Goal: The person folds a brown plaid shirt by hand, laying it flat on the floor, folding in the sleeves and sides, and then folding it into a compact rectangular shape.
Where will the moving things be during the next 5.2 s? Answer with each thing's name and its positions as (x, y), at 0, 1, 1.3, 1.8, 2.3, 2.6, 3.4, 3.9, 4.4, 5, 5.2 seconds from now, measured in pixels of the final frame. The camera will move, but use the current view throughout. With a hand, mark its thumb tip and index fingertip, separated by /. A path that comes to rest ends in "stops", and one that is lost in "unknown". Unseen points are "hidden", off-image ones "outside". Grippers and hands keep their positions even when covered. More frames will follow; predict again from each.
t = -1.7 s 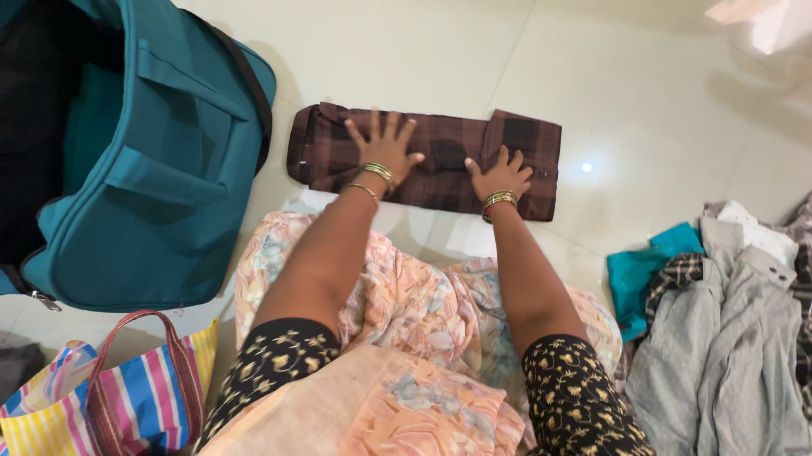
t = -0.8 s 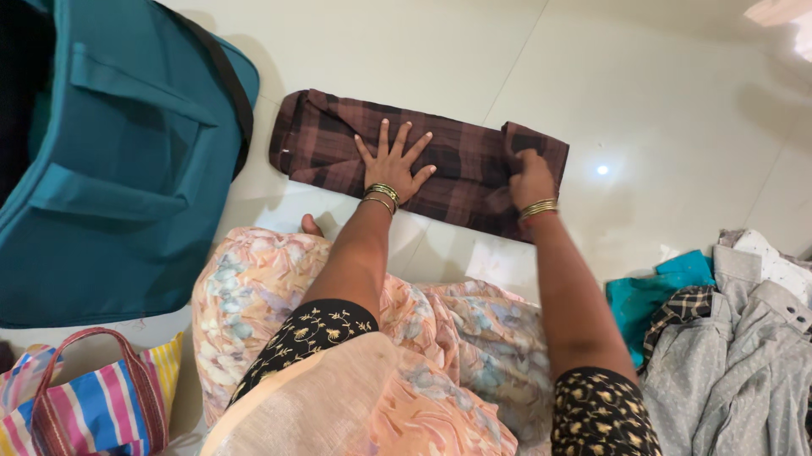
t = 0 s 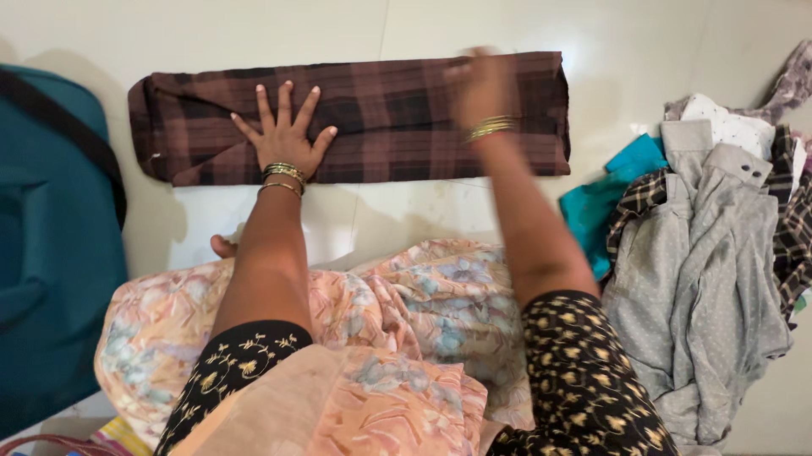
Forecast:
brown plaid shirt: (355, 122) (360, 124) (365, 124) (362, 123) (357, 114) (357, 111) (358, 109) (365, 107) stops
left hand: (337, 131)/(317, 90) (339, 131)/(319, 88) (294, 113)/(267, 78) (164, 85)/(146, 79) (195, 165)/(185, 156) (199, 164)/(189, 154) (198, 158)/(189, 162) (198, 153)/(183, 150) (245, 150)/(225, 131) (312, 162)/(293, 148) (303, 161)/(282, 145)
right hand: (464, 78)/(468, 66) (386, 108)/(405, 66) (378, 117)/(393, 73) (381, 114)/(396, 70) (384, 103)/(398, 61) (384, 102)/(398, 60) unknown

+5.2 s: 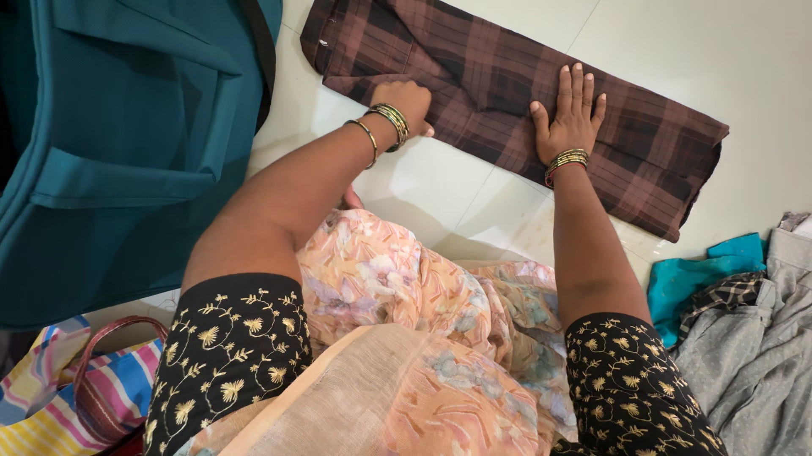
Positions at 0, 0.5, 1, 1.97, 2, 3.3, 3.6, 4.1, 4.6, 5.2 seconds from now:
left hand: (429, 134)/(414, 111) (402, 123)/(390, 95) (380, 109)/(358, 80) outside outside (531, 98)/(532, 60) (529, 99)/(531, 59) (531, 97)/(537, 53) (465, 60)/(455, 18) (404, 15)/outside
right hand: (535, 102)/(567, 68) (533, 103)/(564, 69) (535, 104)/(567, 69) (532, 107)/(564, 71) (533, 107)/(565, 71) (530, 114)/(563, 77) (622, 131)/(671, 109) (565, 104)/(603, 74) (535, 106)/(564, 72) (534, 106)/(564, 72)

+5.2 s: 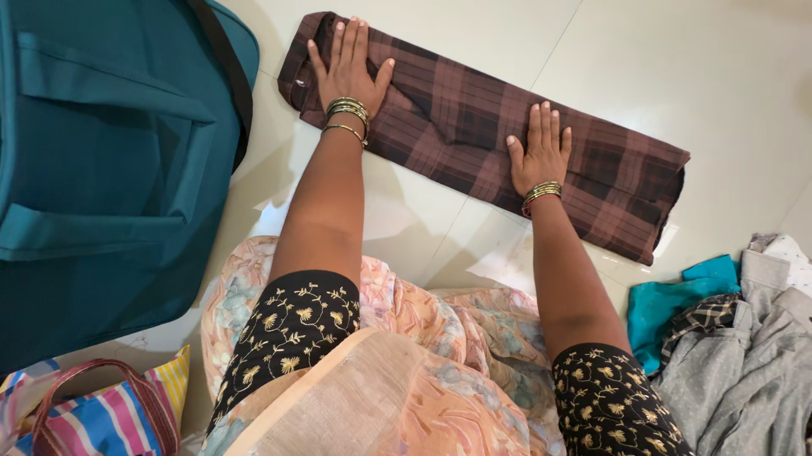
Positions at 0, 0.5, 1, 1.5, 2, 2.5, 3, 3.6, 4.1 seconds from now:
left hand: (388, 61)/(361, 20) (488, 105)/(477, 66) (499, 131)/(494, 92) stops
right hand: (512, 136)/(537, 105) (506, 139)/(534, 108) (571, 158)/(609, 131) (663, 174)/(676, 159) (537, 148)/(560, 120) (657, 158)/(659, 151) (500, 153)/(534, 117) (625, 196)/(680, 177) (518, 185)/(546, 147)

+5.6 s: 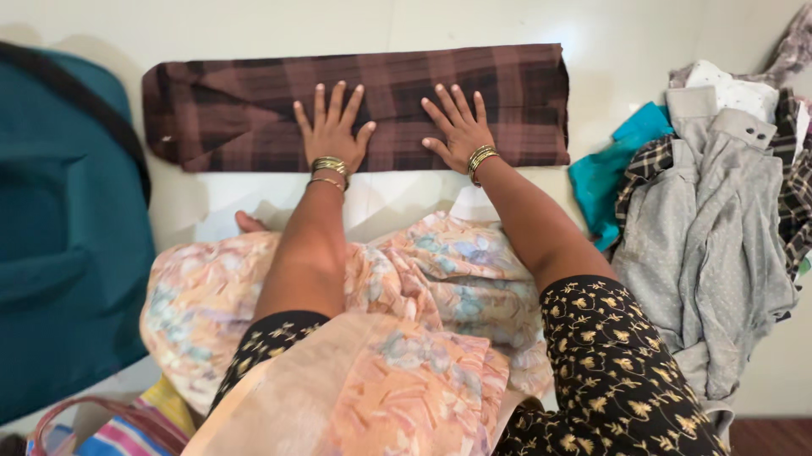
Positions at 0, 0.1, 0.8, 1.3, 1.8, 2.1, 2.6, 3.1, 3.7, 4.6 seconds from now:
brown plaid shirt: (363, 111) (364, 111) (362, 112) (365, 109) (365, 111) (365, 111) (365, 110) (313, 110) stops
right hand: (425, 140)/(430, 97) (438, 135)/(444, 93) (551, 94)/(565, 73) (554, 90)/(566, 62) (574, 73)/(584, 72) (542, 101)/(565, 106) (526, 83)/(528, 55) (444, 76)/(452, 71) (390, 133)/(404, 96) (411, 80)/(414, 75)

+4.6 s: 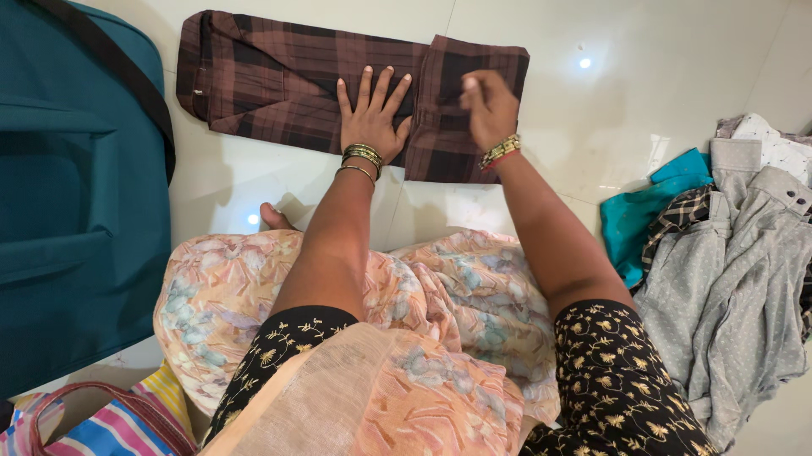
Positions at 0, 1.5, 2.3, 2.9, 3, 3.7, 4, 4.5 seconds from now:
left hand: (409, 121)/(407, 76) (466, 82)/(445, 43) (436, 77)/(436, 40) (427, 121)/(420, 102) (426, 125)/(419, 104) (429, 120)/(419, 107) stops
right hand: (463, 84)/(465, 80) (545, 64)/(542, 49) (475, 98)/(490, 68) stops

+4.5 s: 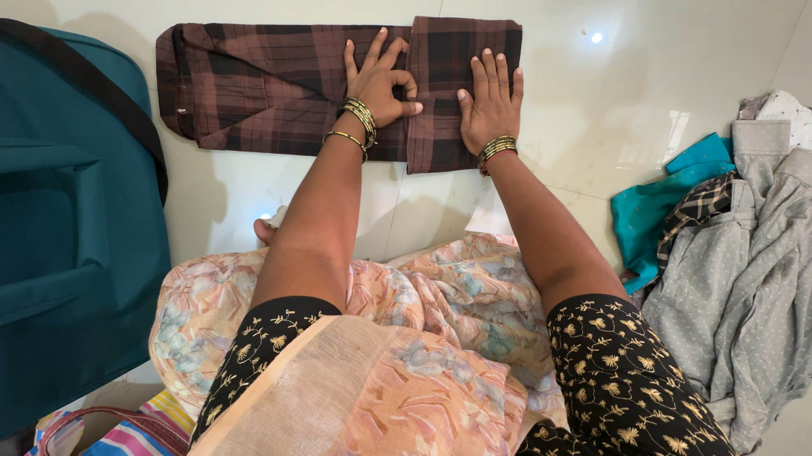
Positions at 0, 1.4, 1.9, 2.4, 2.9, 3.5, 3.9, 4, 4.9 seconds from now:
brown plaid shirt: (341, 91) (338, 88) (335, 88) (335, 85) (344, 82) (404, 65) (449, 84) (460, 100) (469, 135)
left hand: (422, 113)/(409, 104) (457, 87)/(461, 39) (460, 62)/(447, 24) (457, 62)/(447, 22) (445, 55)/(431, 10) (357, 52)/(336, 6) (377, 137)/(377, 99) (373, 176)/(380, 150) (392, 196)/(405, 195)
right hand: (463, 90)/(476, 58) (453, 95)/(478, 47) (486, 52)/(501, 14) (461, 98)/(486, 57) (441, 111)/(476, 55) (504, 33)/outside (424, 148)/(425, 101) (445, 156)/(440, 114) (481, 218)/(466, 215)

